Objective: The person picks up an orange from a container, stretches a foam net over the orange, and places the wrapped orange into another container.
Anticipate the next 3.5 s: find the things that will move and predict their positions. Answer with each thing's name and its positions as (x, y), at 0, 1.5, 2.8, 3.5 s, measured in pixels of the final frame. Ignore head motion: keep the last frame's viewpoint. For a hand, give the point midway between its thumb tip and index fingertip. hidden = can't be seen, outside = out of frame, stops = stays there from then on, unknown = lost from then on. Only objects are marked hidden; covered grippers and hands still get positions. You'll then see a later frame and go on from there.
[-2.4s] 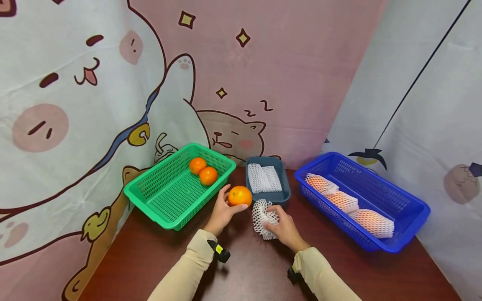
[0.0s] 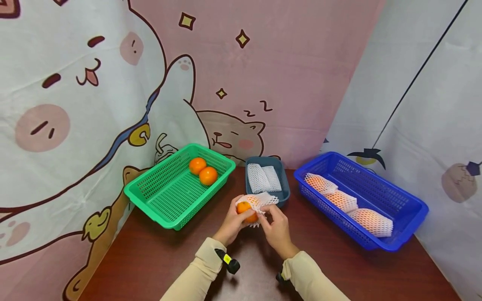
orange: (247, 212) (254, 210) (263, 215) (277, 203)
white foam net sleeve: (258, 203) (254, 210) (259, 214) (273, 202)
left hand: (254, 203) (253, 205) (236, 185) (215, 195)
right hand: (264, 213) (264, 212) (266, 216) (279, 205)

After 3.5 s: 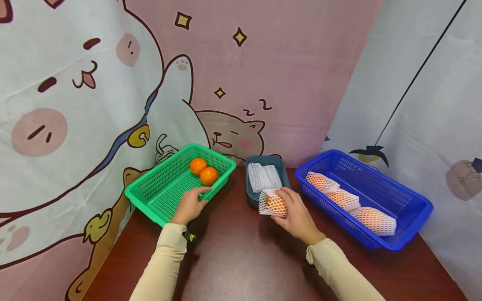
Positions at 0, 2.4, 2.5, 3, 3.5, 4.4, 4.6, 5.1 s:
orange: (276, 203) (379, 200) (378, 199) (383, 204) stops
white foam net sleeve: (273, 202) (372, 196) (371, 196) (383, 204) stops
left hand: (215, 195) (215, 195) (216, 195) (215, 195) (215, 196) (208, 178) (205, 176) (211, 180)
right hand: (279, 205) (383, 197) (384, 193) (335, 174) (323, 194) stops

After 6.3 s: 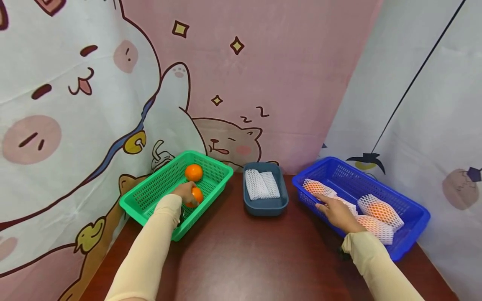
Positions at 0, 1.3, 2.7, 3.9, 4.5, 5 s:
orange: (195, 196) (238, 210) (241, 220) stops
left hand: (202, 195) (245, 211) (244, 212) (215, 200) stops
right hand: (321, 199) (321, 199) (321, 200) (302, 182) (264, 192) (267, 193)

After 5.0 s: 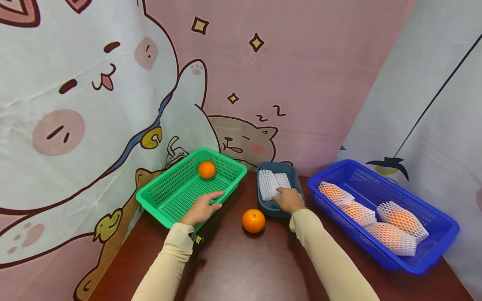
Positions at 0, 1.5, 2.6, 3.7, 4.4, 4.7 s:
white foam net sleeve: (269, 185) (286, 188) (284, 197) (272, 208) (273, 213) (276, 216)
left hand: (229, 199) (231, 196) (272, 206) (273, 210) (278, 212) (278, 213)
right hand: (280, 194) (295, 196) (286, 205) (286, 210) (285, 213) (281, 209)

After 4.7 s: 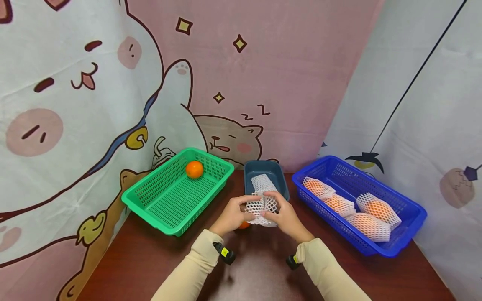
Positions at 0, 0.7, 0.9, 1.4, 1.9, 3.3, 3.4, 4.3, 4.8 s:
orange: (244, 224) (244, 224) (244, 224) (243, 216) (245, 200) (252, 210) (250, 209) (249, 205) (248, 200)
white foam net sleeve: (261, 210) (261, 211) (262, 211) (264, 214) (262, 217) (259, 200) (256, 199) (251, 199) (249, 201)
left hand: (264, 208) (253, 198) (250, 202) (251, 215) (250, 199) (257, 205) (257, 205) (253, 200) (251, 198)
right hand: (267, 204) (267, 211) (269, 212) (272, 213) (269, 214) (270, 207) (267, 209) (266, 210) (261, 220)

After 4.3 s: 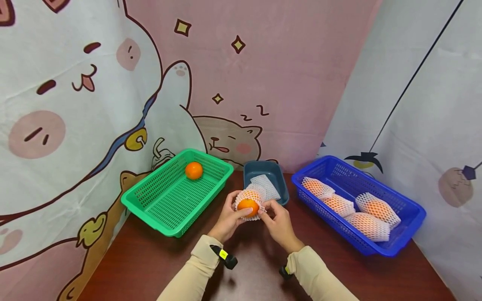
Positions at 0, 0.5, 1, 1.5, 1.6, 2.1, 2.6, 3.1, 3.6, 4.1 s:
orange: (249, 206) (247, 200) (249, 204) (252, 216) (254, 216) (265, 218) (274, 218) (299, 183) (331, 168) (349, 176)
white foam net sleeve: (250, 199) (248, 201) (249, 204) (252, 216) (253, 216) (265, 218) (275, 218) (299, 184) (331, 169) (348, 176)
left hand: (252, 200) (250, 199) (251, 203) (257, 208) (257, 207) (225, 190) (216, 197) stops
right hand: (265, 211) (260, 221) (264, 209) (257, 218) (258, 217) (270, 219) (279, 219) (305, 186) (337, 168) (356, 175)

